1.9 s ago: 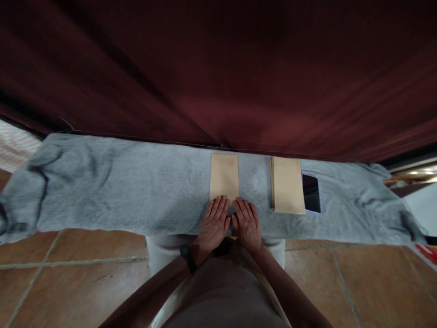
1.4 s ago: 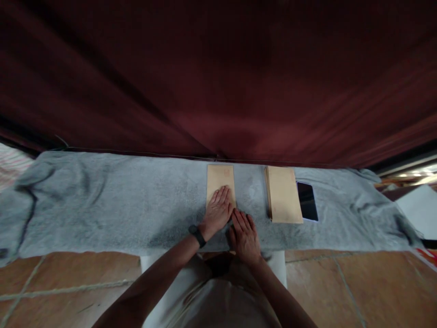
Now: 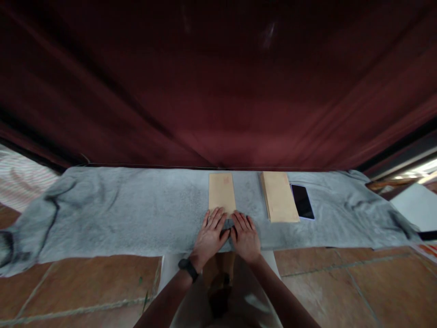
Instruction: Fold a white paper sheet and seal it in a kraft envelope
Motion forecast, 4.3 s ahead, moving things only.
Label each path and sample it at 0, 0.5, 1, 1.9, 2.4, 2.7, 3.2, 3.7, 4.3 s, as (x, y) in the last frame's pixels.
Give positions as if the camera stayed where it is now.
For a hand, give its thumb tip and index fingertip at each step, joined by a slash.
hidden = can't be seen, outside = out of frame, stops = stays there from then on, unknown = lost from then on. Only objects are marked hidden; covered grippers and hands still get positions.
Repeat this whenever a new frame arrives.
kraft paper envelope: (222, 194) (222, 193) (221, 194) (222, 194) (221, 193) (221, 193) (222, 194) (222, 192) (214, 180)
left hand: (227, 230)/(228, 216) (228, 230)/(227, 214) (226, 230)/(230, 217) (218, 232)/(226, 216) (217, 232)/(225, 215) (218, 231)/(226, 214) (215, 228)/(219, 213) (214, 226)/(223, 217) (215, 205)/(215, 203)
right hand: (234, 228)/(231, 215) (234, 229)/(231, 216) (235, 228)/(232, 215) (225, 229)/(223, 215) (224, 229)/(222, 214) (224, 228)/(222, 214) (233, 229)/(230, 214) (234, 212)/(235, 210) (214, 207)/(210, 198)

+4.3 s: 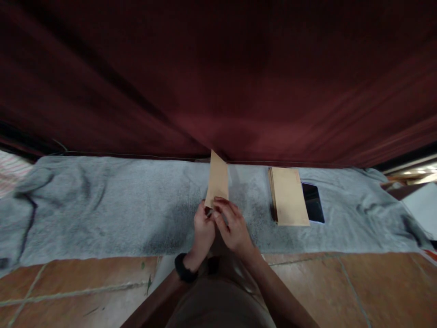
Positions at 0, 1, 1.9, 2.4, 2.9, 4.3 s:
kraft paper envelope: (217, 181) (221, 196) stops
left hand: (218, 210)/(218, 208) (217, 221)/(221, 226) (219, 242)/(223, 223) (220, 243)/(222, 223) (218, 244)/(219, 224) (235, 198)/(234, 183)
right hand: (218, 216)/(212, 205) (230, 233)/(221, 221) (224, 241)/(223, 223) (229, 239)/(227, 222) stops

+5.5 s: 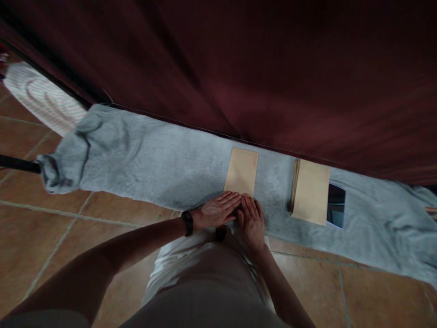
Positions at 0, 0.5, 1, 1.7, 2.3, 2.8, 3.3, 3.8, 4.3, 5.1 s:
left hand: (236, 219)/(242, 202) (233, 215)/(238, 202) (228, 213)/(233, 200) (225, 212)/(232, 199) (219, 202)/(231, 198) (224, 202)/(236, 197) (232, 198)/(241, 193) (233, 184)/(231, 183) (240, 196)/(236, 191) (226, 193)/(220, 188)
right hand: (240, 213)/(241, 198) (242, 214)/(243, 200) (246, 215)/(248, 201) (235, 211)/(236, 197) (244, 212)/(245, 197) (248, 203)/(253, 191) (254, 199)/(252, 191) (254, 196)/(247, 191) (241, 199)/(240, 194) (243, 199)/(246, 189)

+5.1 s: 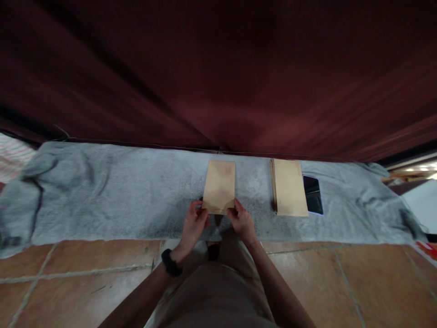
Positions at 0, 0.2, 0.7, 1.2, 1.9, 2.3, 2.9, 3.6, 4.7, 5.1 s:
left hand: (210, 209)/(204, 204) (209, 209)/(205, 204) (207, 208)/(206, 202) (208, 210)/(206, 207) (217, 226)/(219, 210) (218, 228)/(220, 213) (216, 228)/(219, 212) (216, 227)/(219, 212) (214, 229)/(214, 212) (214, 229)/(211, 212)
right hand: (229, 211)/(230, 199) (230, 211)/(234, 199) (220, 224)/(214, 210) (218, 226)/(213, 212) (222, 227)/(216, 211) (225, 226)/(222, 211) (221, 228)/(220, 212) (224, 228)/(224, 212) (230, 228)/(228, 212) (231, 219)/(235, 205)

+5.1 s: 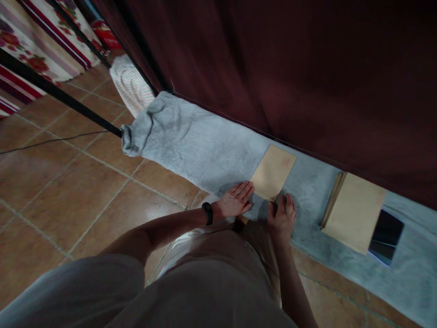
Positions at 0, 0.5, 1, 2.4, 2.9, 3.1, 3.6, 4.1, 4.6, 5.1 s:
kraft paper envelope: (273, 173) (274, 169) (274, 168) (275, 155) (288, 157) (285, 163) (287, 170) (292, 180) (301, 186) (300, 185)
left hand: (250, 205)/(253, 190) (250, 205)/(253, 190) (249, 194)/(253, 179) (266, 186)/(263, 180) (282, 193)/(281, 180) (276, 183)/(274, 173) (276, 196)/(276, 184) (273, 194)/(274, 183) (280, 198)/(283, 186) (281, 206)/(291, 200)
right hand: (270, 205)/(279, 195) (270, 197)/(278, 191) (271, 194)/(271, 193) (277, 195)/(276, 192) (280, 197)/(279, 183) (295, 195)/(289, 190) (288, 200)/(285, 201) (297, 207)/(294, 209) (305, 213)/(304, 211) (303, 214)/(304, 210)

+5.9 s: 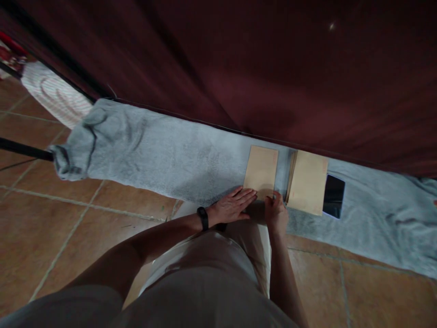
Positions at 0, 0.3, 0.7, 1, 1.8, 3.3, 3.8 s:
kraft paper envelope: (260, 172) (261, 172) (263, 171) (265, 168) (279, 169) (308, 180) (310, 179)
left hand: (250, 217)/(257, 199) (249, 216)/(254, 198) (248, 214)/(253, 198) (245, 193)/(245, 176) (265, 193)/(265, 179) (290, 199)/(293, 179) (290, 201)/(300, 192)
right hand: (269, 198)/(273, 193) (270, 198)/(272, 197) (271, 199)/(272, 198) (271, 197)/(274, 200) (293, 200)/(290, 199) (324, 208)/(318, 206) (324, 208)/(317, 206)

